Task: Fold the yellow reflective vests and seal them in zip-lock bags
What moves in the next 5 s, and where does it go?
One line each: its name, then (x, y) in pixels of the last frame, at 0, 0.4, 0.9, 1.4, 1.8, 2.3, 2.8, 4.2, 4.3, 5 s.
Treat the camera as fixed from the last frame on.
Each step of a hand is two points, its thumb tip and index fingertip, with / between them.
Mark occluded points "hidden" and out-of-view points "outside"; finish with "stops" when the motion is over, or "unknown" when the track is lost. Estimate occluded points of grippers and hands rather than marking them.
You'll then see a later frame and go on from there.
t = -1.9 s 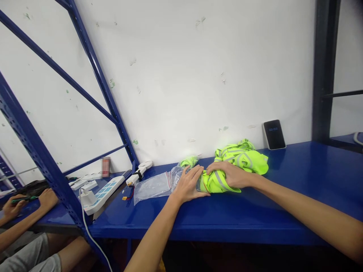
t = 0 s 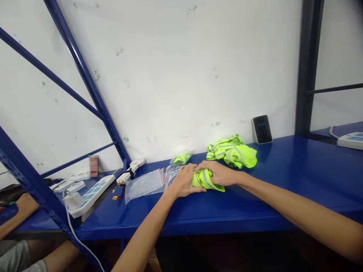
yellow reflective vest: (205, 180) (203, 176) (202, 176) (200, 175) (208, 187) (196, 175) (195, 168) (201, 170) (201, 170) (195, 169)
clear zip-lock bag: (176, 176) (175, 175) (177, 175) (177, 175) (185, 181) (192, 174) (194, 168) (201, 170) (201, 170) (196, 166)
left hand: (207, 192)/(202, 169) (203, 194)/(197, 167) (200, 190)/(194, 173) (198, 186)/(195, 171) (206, 198)/(209, 179) (218, 179)/(209, 174) (195, 162)/(196, 163) (206, 178)/(211, 165) (204, 173)/(207, 165) (189, 158)/(193, 161)
right hand: (212, 177)/(198, 173) (203, 177)/(198, 165) (206, 183)/(201, 179) (206, 182)/(196, 158) (213, 194)/(192, 168) (204, 176)/(201, 175) (201, 172)/(199, 170) (208, 167)/(208, 168) (207, 165)/(207, 165) (204, 157)/(202, 159)

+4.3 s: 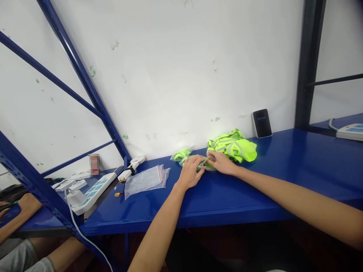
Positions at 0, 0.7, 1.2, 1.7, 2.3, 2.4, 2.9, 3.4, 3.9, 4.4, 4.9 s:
yellow reflective vest: (201, 165) (196, 164) (195, 164) stops
clear zip-lock bag: (201, 165) (196, 161) (195, 161) (193, 163) stops
left hand: (204, 168)/(207, 160) (190, 154)/(193, 156) (188, 151)/(192, 156) (185, 151)/(189, 156) (187, 154)/(191, 159) (186, 155)/(191, 158) (181, 154)/(183, 153) (182, 154)/(183, 154) (187, 157)/(189, 157) stops
right hand: (207, 160)/(207, 160) (204, 152)/(202, 154) (207, 147)/(205, 150) (205, 156)/(201, 154) (209, 157)/(203, 150) (207, 156)/(203, 154) (206, 152)/(206, 154) (205, 152)/(205, 154) (194, 157)/(193, 157) stops

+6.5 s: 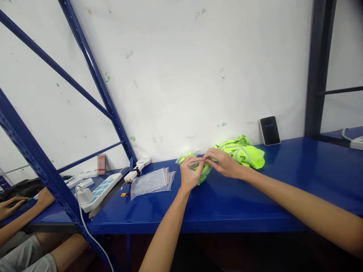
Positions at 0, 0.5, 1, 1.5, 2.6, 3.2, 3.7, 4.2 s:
yellow reflective vest: (202, 172) (203, 171) (203, 170) (204, 169) (203, 171) (193, 163) (176, 154) (176, 154)
clear zip-lock bag: (201, 169) (202, 169) (203, 169) (204, 167) (203, 168) (193, 159) (177, 152) (177, 152)
left hand: (204, 162)/(204, 160) (204, 162)/(204, 161) (204, 162)/(205, 162) (204, 161)/(204, 161) (200, 160)/(203, 161) (167, 160)/(168, 150) (196, 163)/(198, 167) (204, 169)/(207, 174)
right hand: (207, 160)/(204, 162) (207, 160)/(205, 162) (207, 160)/(206, 162) (212, 157)/(209, 160) (207, 160)/(205, 163) (202, 147)/(202, 150) (209, 138)/(209, 137) (232, 153)/(232, 144)

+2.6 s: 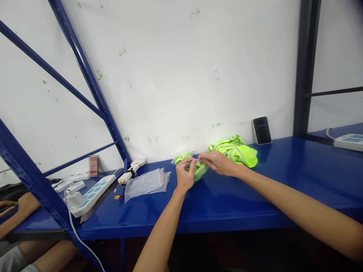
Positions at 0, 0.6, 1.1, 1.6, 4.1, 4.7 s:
yellow reflective vest: (198, 171) (188, 163) (172, 154) stops
clear zip-lock bag: (198, 168) (188, 159) (173, 152) stops
yellow reflective vest: (240, 153) (240, 153) (240, 153) (240, 153) (196, 148) (206, 131)
left hand: (195, 160)/(198, 161) (161, 161)/(162, 151) (191, 164)/(193, 168) (199, 169)/(202, 174) (195, 161)/(199, 161) (186, 159)/(187, 173)
right hand: (202, 160)/(200, 163) (196, 148)/(196, 150) (203, 138)/(204, 137) (226, 152)/(226, 144) (191, 114)/(192, 116) (202, 97)/(198, 95)

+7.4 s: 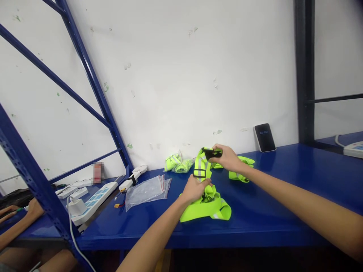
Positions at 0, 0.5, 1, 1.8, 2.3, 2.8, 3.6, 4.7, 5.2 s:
yellow reflective vest: (204, 192) (202, 181) (198, 196) (196, 187) (194, 185) (193, 179) (194, 174) (198, 182) (202, 176)
left hand: (211, 180)/(212, 184) (209, 168)/(206, 170) (194, 169)/(196, 168) (188, 163)/(189, 163) (178, 162)/(190, 161) (183, 158)/(186, 157) (188, 162)/(186, 155) (185, 162)/(188, 158) (199, 168)/(204, 166)
right hand: (210, 160)/(210, 155) (205, 140)/(204, 134) (202, 164)/(187, 160) (193, 164)/(189, 156) (197, 163)/(187, 154) (199, 160)/(189, 160) (199, 160)/(194, 155) (194, 172)/(194, 168) (200, 160)/(199, 151)

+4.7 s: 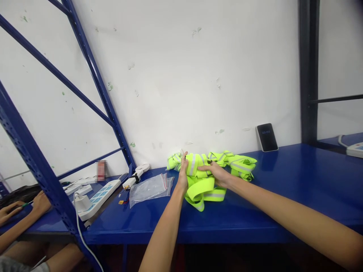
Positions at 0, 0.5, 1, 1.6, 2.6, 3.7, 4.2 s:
yellow reflective vest: (201, 180) (205, 174) (206, 170) (205, 175) (201, 182) (198, 191) (209, 190)
left hand: (188, 160)/(191, 156) (202, 166)/(207, 164) (201, 173)/(210, 183) (194, 168)/(188, 158) (198, 173)/(194, 162) (201, 209)/(201, 188) (193, 206)/(200, 190)
right hand: (197, 170)/(197, 166) (203, 158)/(202, 150) (210, 150)/(209, 145) (210, 156)/(204, 155) (200, 162)/(199, 165) (202, 177)/(190, 172) (223, 185)/(206, 182)

